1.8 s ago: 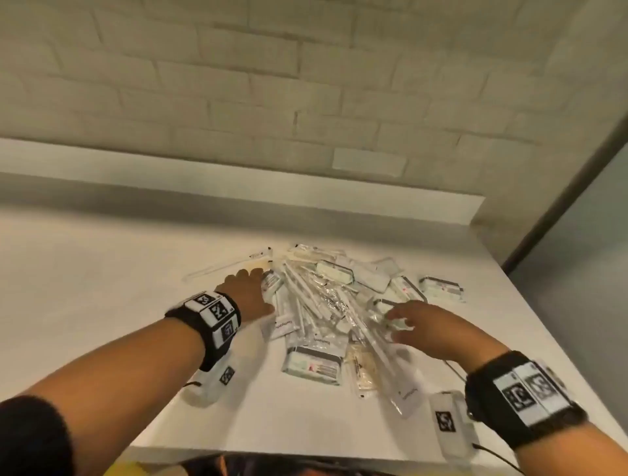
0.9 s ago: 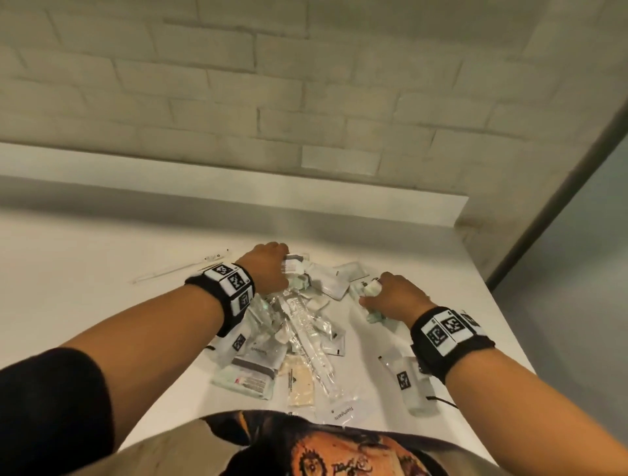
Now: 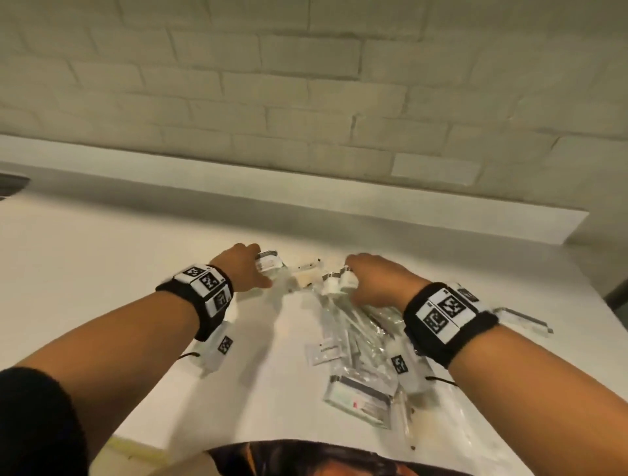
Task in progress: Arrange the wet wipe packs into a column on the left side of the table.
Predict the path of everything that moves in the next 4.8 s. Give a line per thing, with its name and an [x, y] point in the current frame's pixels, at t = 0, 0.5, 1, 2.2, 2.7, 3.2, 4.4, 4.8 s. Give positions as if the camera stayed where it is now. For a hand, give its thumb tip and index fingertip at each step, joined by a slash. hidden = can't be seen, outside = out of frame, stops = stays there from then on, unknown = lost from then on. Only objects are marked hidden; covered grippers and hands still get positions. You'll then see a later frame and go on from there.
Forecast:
teal wet wipe pack: [302, 300] [242, 305] [232, 318] [232, 318] [232, 318] [240, 340] [242, 321] [242, 321]
teal wet wipe pack: [269, 261] [234, 294] [223, 283] [225, 301] [232, 302] [230, 303] [242, 296] [242, 296]
teal wet wipe pack: [333, 284] [286, 287] [254, 282] [262, 282] [227, 282] [232, 285] [238, 275] [238, 275]
teal wet wipe pack: [348, 281] hidden hidden [238, 261] [238, 261] [238, 261] [257, 262] [276, 268]
left hand: [273, 282]/[257, 262] [229, 325]/[238, 289] [233, 272]/[233, 277] [224, 295]/[237, 288] [232, 297]/[236, 284] [234, 295]/[236, 284] [234, 304]/[235, 294] [248, 298]/[259, 281]
right hand: [346, 293]/[346, 269] [317, 304]/[307, 280] [268, 289]/[279, 288] [276, 300]/[281, 281] [256, 282]/[251, 279] [240, 343]/[249, 333] [266, 274]/[262, 273] [286, 264]/[287, 258]

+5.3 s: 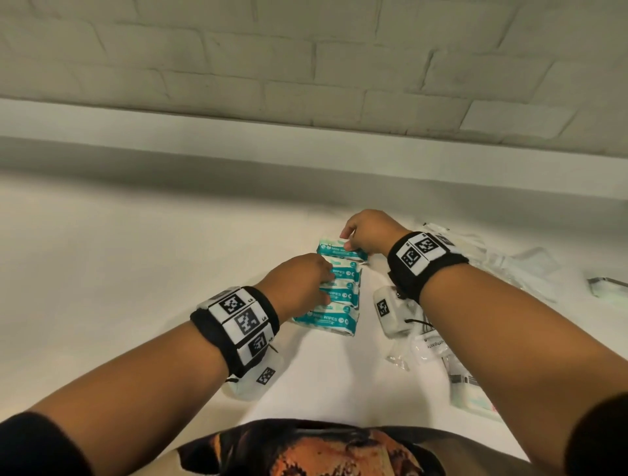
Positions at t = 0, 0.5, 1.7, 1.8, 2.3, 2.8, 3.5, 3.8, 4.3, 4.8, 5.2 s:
teal wet wipe pack: [608, 288] [608, 288] [608, 288] [608, 288] [602, 294] [540, 292] [374, 231] [341, 234] stops
teal wet wipe pack: [474, 397] [474, 397] [474, 397] [474, 397] [474, 397] [515, 399] [321, 265] [297, 249] [338, 218] stops
teal wet wipe pack: hidden hidden [512, 332] [511, 325] [522, 334] [425, 290] [307, 236] [285, 225] [308, 212] [302, 219] [330, 205]
left hand: [331, 294]/[336, 269] [349, 314]/[348, 255] [507, 340]/[522, 312] [514, 340]/[517, 309] [570, 331]/[540, 306] [515, 424]/[507, 374] [323, 254]/[317, 255] [281, 232]/[288, 242] [307, 209]/[301, 213] [289, 222]/[290, 210] [318, 208]/[313, 194]
right hand: [345, 248]/[343, 239] [376, 241]/[364, 224] [603, 327]/[584, 310] [611, 346]/[587, 315] [623, 322]/[627, 288] [560, 299]/[541, 284] [385, 231]/[378, 223] [354, 227]/[345, 225] [338, 212]/[334, 194] [359, 213]/[346, 209] [335, 215]/[330, 183]

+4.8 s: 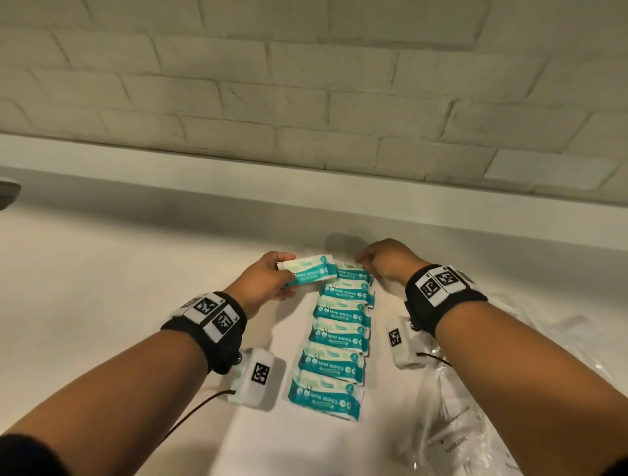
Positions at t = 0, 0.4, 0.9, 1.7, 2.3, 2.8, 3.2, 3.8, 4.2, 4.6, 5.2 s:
teal wet wipe pack: [325, 396] [325, 396] [337, 401] [343, 366] [333, 311] stops
teal wet wipe pack: [333, 364] [333, 364] [347, 369] [351, 340] [349, 289] [338, 287] stops
teal wet wipe pack: [339, 337] [339, 337] [358, 342] [359, 318] [358, 274] [341, 270] stops
teal wet wipe pack: [342, 313] [342, 313] [346, 316] [344, 294] [344, 257] stops
teal wet wipe pack: [347, 292] [347, 292] [347, 292] [346, 273] [346, 240] stops
teal wet wipe pack: [352, 274] [350, 277] [350, 277] [346, 256] [345, 225] stops
teal wet wipe pack: [308, 270] [339, 258] [345, 252] [342, 240] [344, 212] [349, 213] stops
left hand: [293, 276]/[296, 261] [325, 262]/[321, 245] [343, 409]/[364, 320] [346, 377]/[363, 300] [350, 316]/[362, 260] [336, 178]/[357, 214] [322, 184]/[338, 210] [317, 204]/[355, 230] [315, 225]/[347, 245] [304, 228]/[322, 248] [304, 251]/[346, 280]
right hand: [371, 266]/[357, 259] [342, 273]/[339, 236] [353, 259]/[344, 242] [355, 245]/[352, 241] [361, 230]/[352, 228] [379, 197]/[371, 211] [379, 203]/[376, 224] [373, 228]/[357, 236] [366, 241]/[347, 253] [363, 251]/[345, 265] [351, 322]/[351, 272]

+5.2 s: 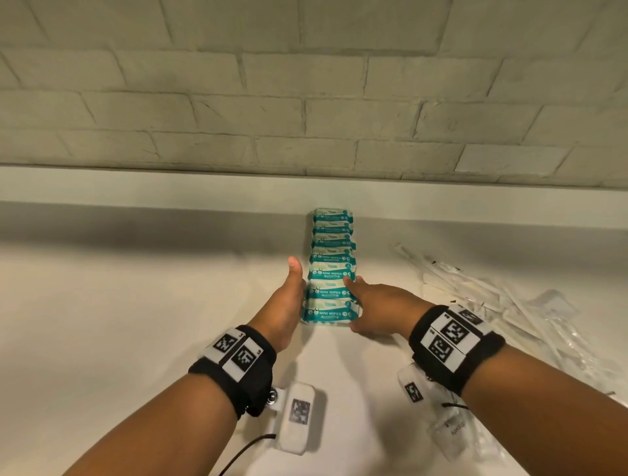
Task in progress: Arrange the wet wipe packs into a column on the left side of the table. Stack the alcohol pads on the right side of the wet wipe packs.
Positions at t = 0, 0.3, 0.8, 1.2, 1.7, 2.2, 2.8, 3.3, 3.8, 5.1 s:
bunch of white alcohol pads: hidden hidden hidden hidden hidden [573, 332] [574, 355] [596, 348] outside [582, 324]
left hand: [298, 258]/[343, 282] [333, 319]/[325, 276] [346, 316]/[338, 273] [481, 367]/[476, 317] [520, 407]/[502, 356] [572, 333]/[558, 328] [574, 379]/[568, 363] [598, 365]/[584, 340] [588, 410]/[582, 373] [603, 315]/[610, 310]
right hand: [349, 323]/[343, 273] [349, 324]/[337, 271] [390, 308]/[380, 273] [575, 390]/[549, 344] [602, 381]/[573, 356] [583, 352]/[565, 324] [588, 321]/[553, 294] [593, 312]/[573, 307] outside [621, 322]/outside

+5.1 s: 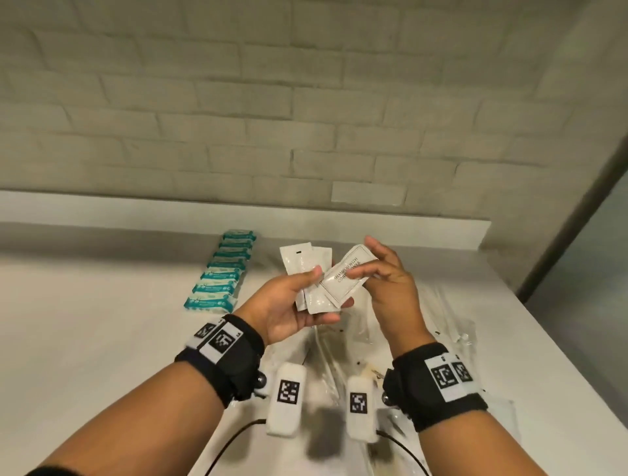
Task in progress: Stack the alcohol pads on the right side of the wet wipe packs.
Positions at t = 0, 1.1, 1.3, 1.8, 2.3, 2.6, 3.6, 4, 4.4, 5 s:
bunch of white alcohol pads: [322, 278] [303, 272] [277, 268] [308, 261] [306, 269] [304, 271] [309, 282] [335, 286] [345, 274] [292, 274]
left hand: [325, 268]/[342, 270] [299, 267]/[320, 268] [286, 257]/[302, 257] [305, 273]/[303, 256] [300, 271]/[304, 269] [294, 259]/[307, 266] [297, 296]/[297, 290] [281, 265]/[289, 284] [296, 295]/[299, 290] [302, 262]/[312, 255]
right hand: [357, 281]/[350, 273] [316, 263]/[315, 254] [330, 262]/[321, 247] [346, 246]/[343, 242] [321, 268]/[321, 253] [321, 269]/[310, 259] [324, 280]/[313, 258] [328, 297]/[325, 276] [339, 280]/[333, 263] [289, 279]/[287, 250]

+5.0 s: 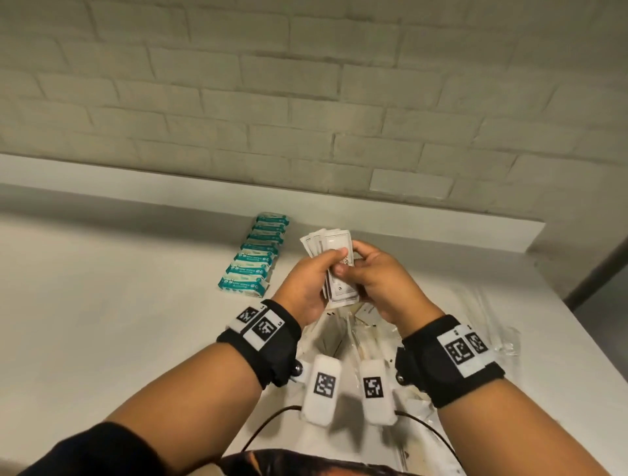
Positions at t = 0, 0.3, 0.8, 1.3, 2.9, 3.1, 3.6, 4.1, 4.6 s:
bunch of white alcohol pads: [334, 265] [326, 280] [333, 285] [312, 282] [322, 232] [322, 227] stops
left hand: [345, 253]/[356, 246] [340, 272]/[347, 259] [348, 272]/[356, 276] [321, 271]/[335, 265] [308, 238]/[315, 216] [308, 226]/[308, 208] [311, 227]/[304, 215] [301, 221]/[298, 222] [337, 310]/[332, 304]
right hand: [331, 269]/[329, 239] [321, 298]/[352, 218] [323, 319]/[327, 219] [306, 304]/[320, 232] [326, 251]/[328, 225] [329, 242]/[328, 218] [332, 236]/[331, 222] [347, 227]/[343, 225] [363, 352]/[339, 314]

